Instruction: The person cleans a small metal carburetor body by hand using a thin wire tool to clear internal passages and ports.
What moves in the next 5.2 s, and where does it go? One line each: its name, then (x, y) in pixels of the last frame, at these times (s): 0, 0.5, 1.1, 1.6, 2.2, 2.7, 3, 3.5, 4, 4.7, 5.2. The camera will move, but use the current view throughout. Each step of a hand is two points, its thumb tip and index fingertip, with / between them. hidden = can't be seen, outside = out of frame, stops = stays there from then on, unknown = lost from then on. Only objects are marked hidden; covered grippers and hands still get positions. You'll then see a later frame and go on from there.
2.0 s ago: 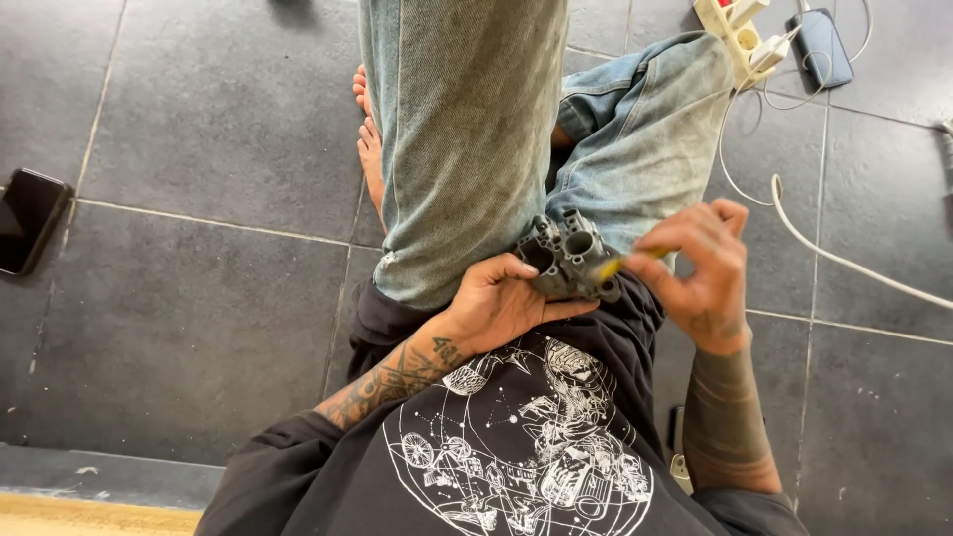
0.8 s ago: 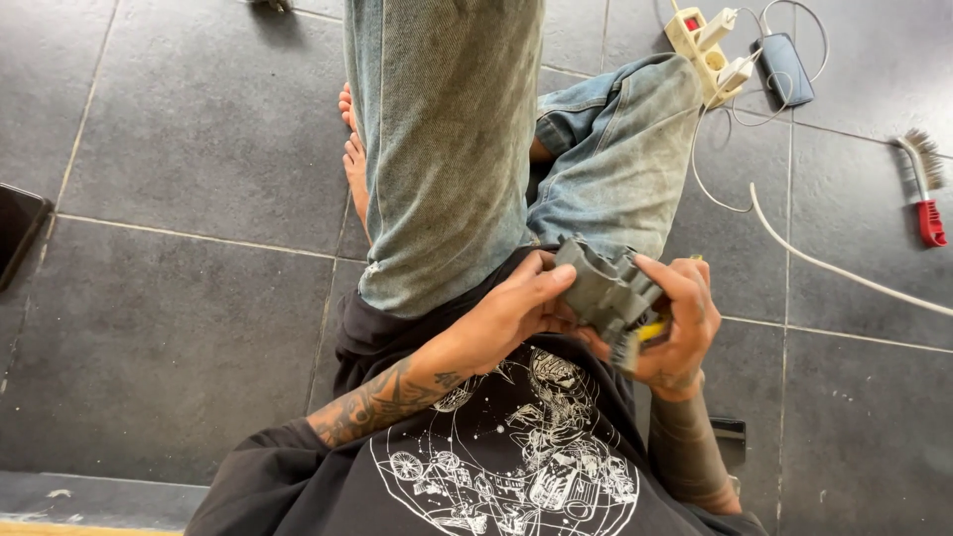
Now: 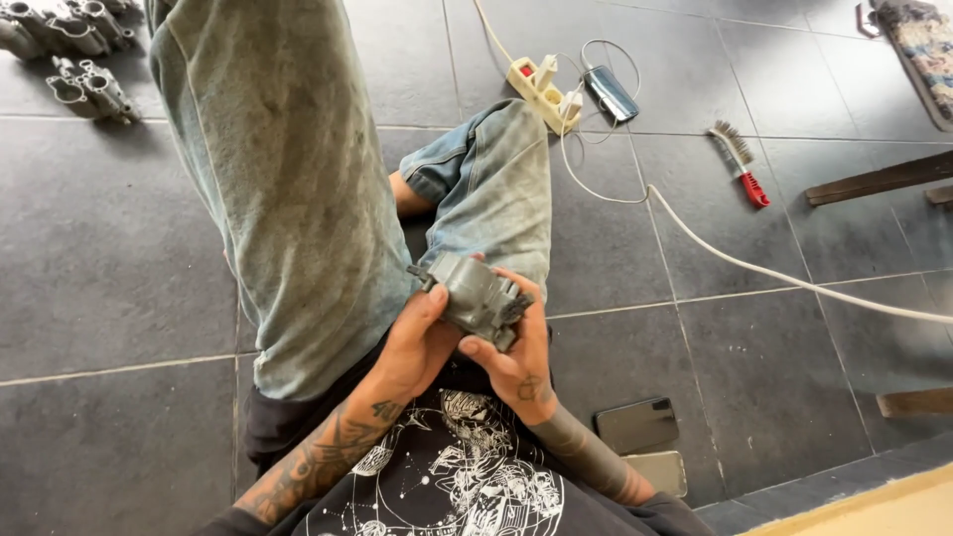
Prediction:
grey metal carburetor body: (475, 298) (435, 304) (437, 293) (438, 291) (441, 289) (434, 295) stops
small yellow-handled wire brush: (512, 334) (511, 314) (483, 307) (470, 311) (473, 307) (465, 308) (472, 307) (478, 307) (465, 311) (469, 309) (475, 305)
left hand: (444, 288)/(484, 260) (404, 290)/(445, 258) (410, 256)/(442, 275) (412, 254)/(445, 268) (413, 257)/(447, 265) (409, 255)/(440, 266) stops
right hand: (460, 340)/(498, 268) (520, 319)/(507, 283) (489, 317)/(485, 284) (476, 324)/(469, 291) (480, 320)/(472, 286) (472, 336)/(465, 302) (477, 329)/(466, 305) (480, 323)/(474, 286) (466, 332)/(461, 298) (470, 328)/(466, 296) (477, 322)/(474, 287)

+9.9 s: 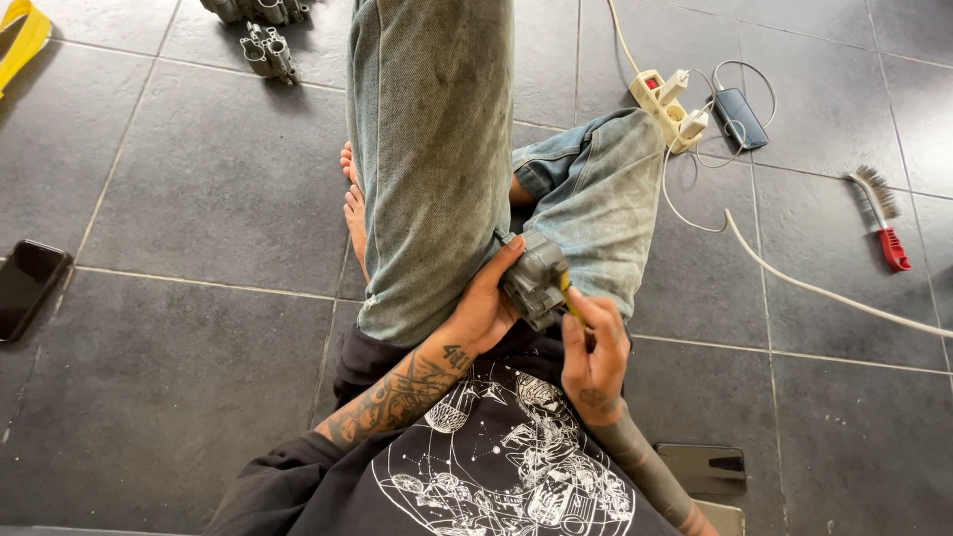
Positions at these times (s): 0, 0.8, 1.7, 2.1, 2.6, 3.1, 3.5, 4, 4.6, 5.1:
small yellow-handled wire brush: (570, 304) (569, 304) (571, 305) (580, 296) (574, 303) (569, 306) (576, 297) (572, 306) (597, 295) (601, 301)
right hand: (572, 313)/(570, 288) (571, 318)/(571, 291) (572, 316)/(570, 289) (580, 308)/(581, 283) (569, 312)/(571, 288) (568, 316)/(567, 292) (575, 309)/(572, 287) (573, 314)/(570, 288) (596, 303)/(595, 278) (605, 306)/(601, 288)

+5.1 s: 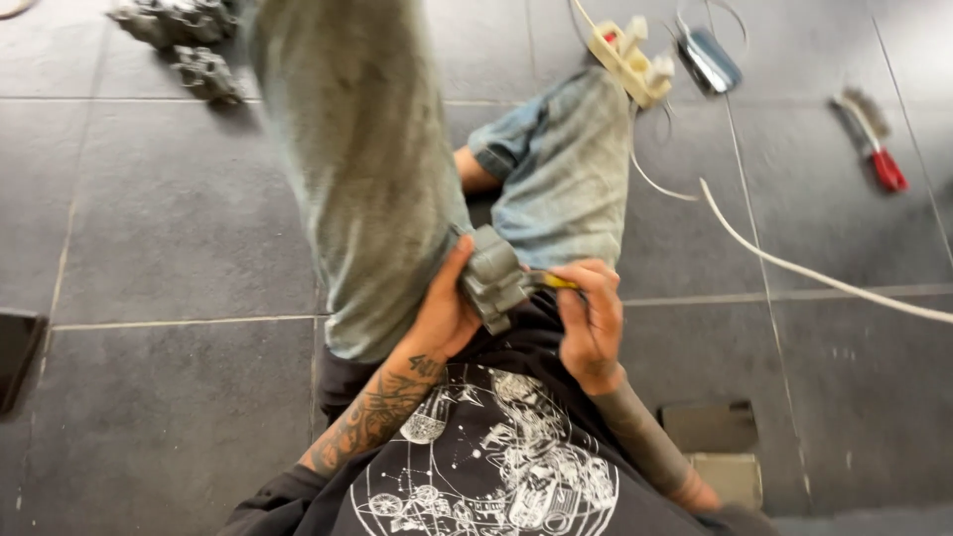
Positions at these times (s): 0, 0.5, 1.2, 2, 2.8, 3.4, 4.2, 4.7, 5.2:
grey metal carburetor body: (494, 278) (435, 270) (472, 275) (503, 274) (537, 299) (661, 306) (480, 291) (490, 277) (492, 272)
small yellow-handled wire brush: (560, 281) (519, 273) (542, 284) (562, 308) (606, 318) (745, 343) (551, 263) (552, 277) (550, 273)
left hand: (466, 226)/(514, 241) (394, 243)/(453, 250) (440, 245)/(485, 260) (475, 238)/(518, 262) (515, 259)/(544, 276) (657, 261)/(680, 293) (459, 255)/(500, 274) (465, 249)/(493, 257) (470, 256)/(492, 246)
right hand: (565, 285)/(558, 267) (517, 275)/(506, 260) (542, 284)/(535, 269) (562, 306)/(560, 297) (598, 319)/(596, 306) (746, 353)/(750, 338) (555, 266)/(552, 257) (552, 278)/(550, 267) (541, 276)/(538, 264)

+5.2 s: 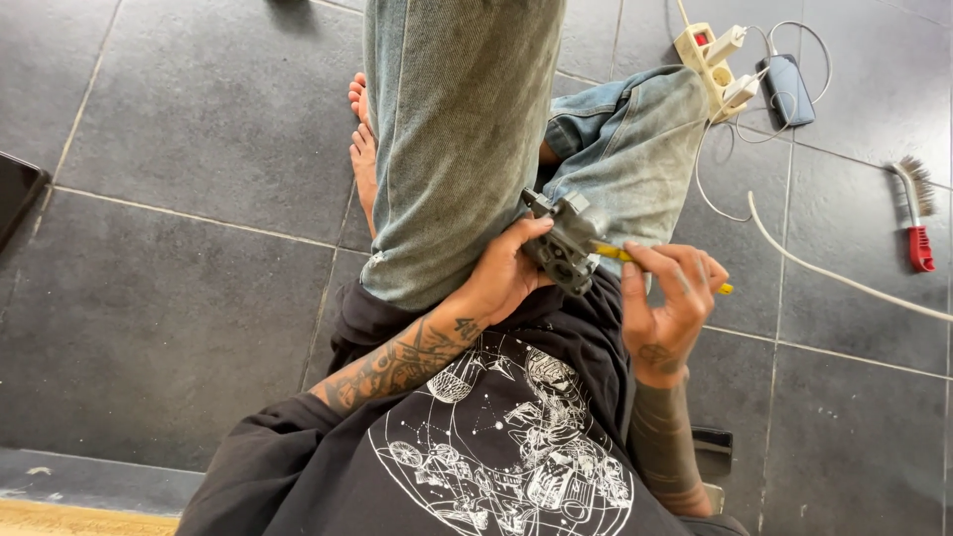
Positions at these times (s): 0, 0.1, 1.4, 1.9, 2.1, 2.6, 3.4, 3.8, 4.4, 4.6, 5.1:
grey metal carburetor body: (563, 243) (563, 240) (584, 245) (574, 247) (574, 246) (577, 259) (579, 260) (575, 253) (572, 257) (573, 257) (576, 270)
small yellow-handled wire brush: (637, 259) (650, 260) (624, 267) (641, 282) (645, 279) (632, 273) (625, 275) (626, 271) (659, 265) (646, 258) (609, 287)
left hand: (549, 221)/(566, 217) (553, 221)/(567, 214) (594, 258)/(579, 229) (574, 218)/(567, 224) (579, 224)/(570, 223) (568, 225)/(569, 244) (568, 221)/(569, 247) (562, 205)/(570, 235) (560, 206)/(562, 243) (555, 214)/(557, 245) (557, 238)/(564, 241)
right hand: (627, 260)/(628, 247) (642, 258)/(641, 248) (633, 270)/(630, 256) (631, 279)/(636, 267) (630, 280)/(633, 268) (627, 274)/(625, 260) (608, 274)/(602, 265) (613, 269)/(608, 259) (651, 265)/(650, 261) (641, 265)/(636, 258) (531, 332)/(611, 242)

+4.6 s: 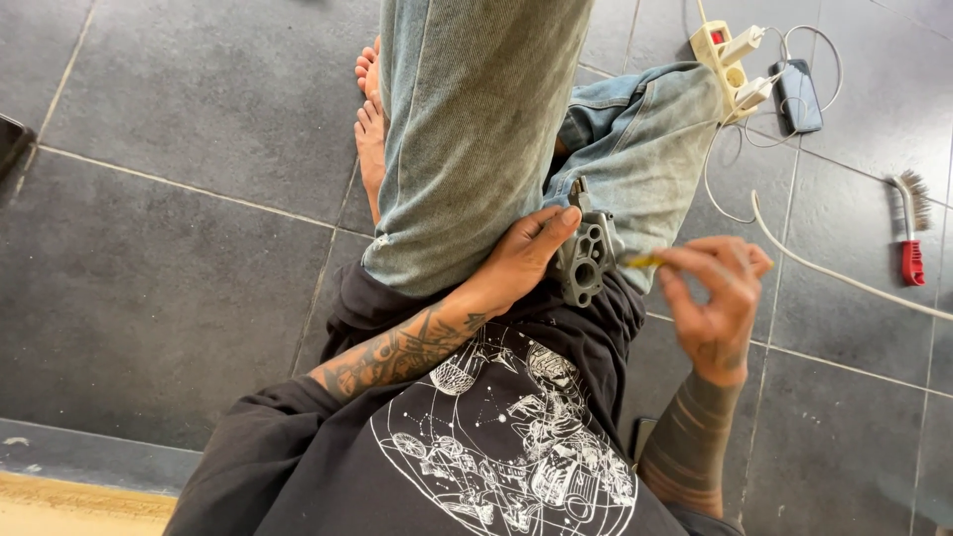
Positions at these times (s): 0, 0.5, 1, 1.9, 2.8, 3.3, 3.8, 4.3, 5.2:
grey metal carburetor body: (588, 255) (592, 268) (712, 280) (632, 251) (621, 268) (623, 266) (597, 241) (573, 248) (567, 238)
small yellow-handled wire brush: (661, 261) (623, 287) (629, 303) (626, 288) (604, 302) (671, 264) (613, 286) (685, 296) (632, 246)
left hand: (573, 209)/(572, 241) (575, 234)/(580, 238) (684, 339)/(706, 238) (574, 211)/(630, 161) (586, 287)/(591, 119) (615, 290)/(647, 157) (574, 218)/(592, 186) (561, 191)/(607, 209) (558, 186)/(605, 205)
right hand: (655, 267)/(651, 260) (540, 328)/(629, 242) (746, 318)/(719, 258) (600, 296)/(664, 224) (615, 290)/(648, 234) (593, 297)/(646, 236) (622, 297)/(626, 228) (693, 296)/(709, 251) (634, 269)/(626, 246)

